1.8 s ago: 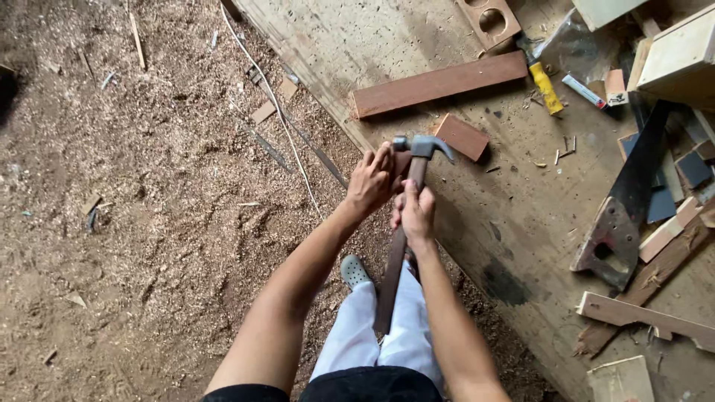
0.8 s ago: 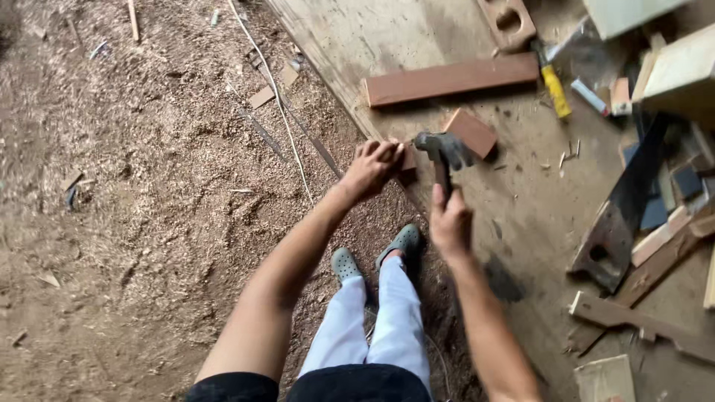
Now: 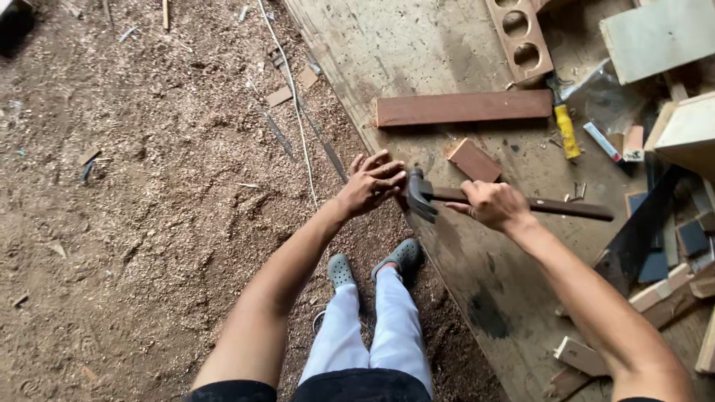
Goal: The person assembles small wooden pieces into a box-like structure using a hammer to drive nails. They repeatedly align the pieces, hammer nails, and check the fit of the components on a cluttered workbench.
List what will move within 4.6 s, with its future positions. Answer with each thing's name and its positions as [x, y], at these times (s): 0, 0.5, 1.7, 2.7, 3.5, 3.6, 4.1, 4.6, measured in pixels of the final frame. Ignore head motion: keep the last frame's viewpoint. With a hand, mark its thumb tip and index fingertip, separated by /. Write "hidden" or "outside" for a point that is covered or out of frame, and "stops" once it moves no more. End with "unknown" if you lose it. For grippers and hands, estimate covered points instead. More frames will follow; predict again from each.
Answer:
claw hammer with wooden handle: [492, 201] [492, 209] [430, 248] [451, 268] [455, 297] [456, 288] [432, 264] [431, 261]
small reddish wooden box assembly: [388, 182] [387, 184] [387, 184] [377, 178] [365, 189] [372, 194] [385, 197] [384, 193]
left hand: [394, 192]/[404, 183] [394, 195]/[405, 184] [390, 200]/[397, 178] [380, 188]/[383, 164] [368, 204]/[368, 174] [377, 209]/[380, 186] [389, 208]/[392, 185] [386, 203]/[393, 180]
right hand: [450, 210]/[471, 195] [451, 223]/[468, 204] [427, 228]/[425, 238] [458, 238]/[447, 250] [459, 254]/[448, 265] [456, 255]/[445, 267] [424, 238]/[434, 231] [431, 242]/[423, 252]

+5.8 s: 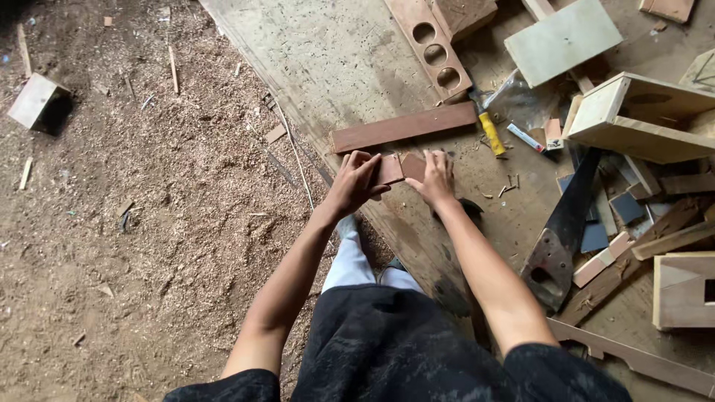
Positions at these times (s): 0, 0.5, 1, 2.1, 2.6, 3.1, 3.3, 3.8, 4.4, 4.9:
small reddish wooden box assembly: [383, 171] [395, 178] [403, 184] [408, 189] [405, 189] [406, 188] [407, 189] [410, 189] stops
short reddish wooden block: [416, 168] [420, 183] [427, 192] [425, 201] stops
left hand: [387, 187]/[378, 153] [390, 195]/[393, 160] [394, 197]/[406, 167] [395, 205]/[411, 173] [392, 205]/[409, 173] [394, 205]/[410, 171] [412, 199]/[412, 167] [414, 197]/[414, 175] stops
right hand: [408, 183]/[426, 154] [415, 200]/[423, 171] [411, 201]/[422, 174] [404, 204]/[415, 178] stops

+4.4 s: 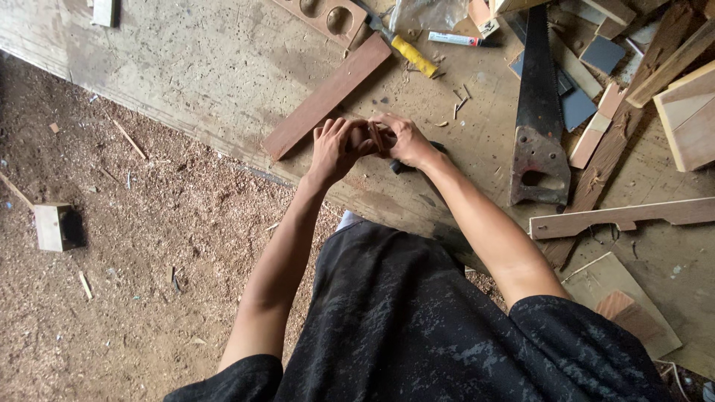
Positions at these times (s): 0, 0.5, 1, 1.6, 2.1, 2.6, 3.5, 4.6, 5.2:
claw hammer with wooden handle: [438, 198] [438, 198] [438, 198] [438, 198] [455, 193] [428, 172] [403, 186] [433, 198] [405, 257]
small reddish wooden box assembly: [364, 137] [366, 137] [366, 137] [361, 134] [360, 131] [367, 127] [365, 127] [334, 177] [334, 175]
left hand: [372, 144]/[363, 121] [373, 143]/[364, 120] [373, 143]/[364, 120] [375, 141]/[364, 119] [374, 134]/[361, 113] [378, 131]/[367, 111] [381, 129]/[368, 107] [337, 177]/[321, 175] [332, 172]/[317, 158]
right hand: [370, 149]/[369, 125] [371, 150]/[371, 124] [372, 148]/[371, 125] [397, 145]/[402, 112] [431, 176]/[439, 162] [431, 144]/[441, 145] [414, 158]/[424, 145] [438, 166]/[444, 173] [413, 219]/[415, 225]

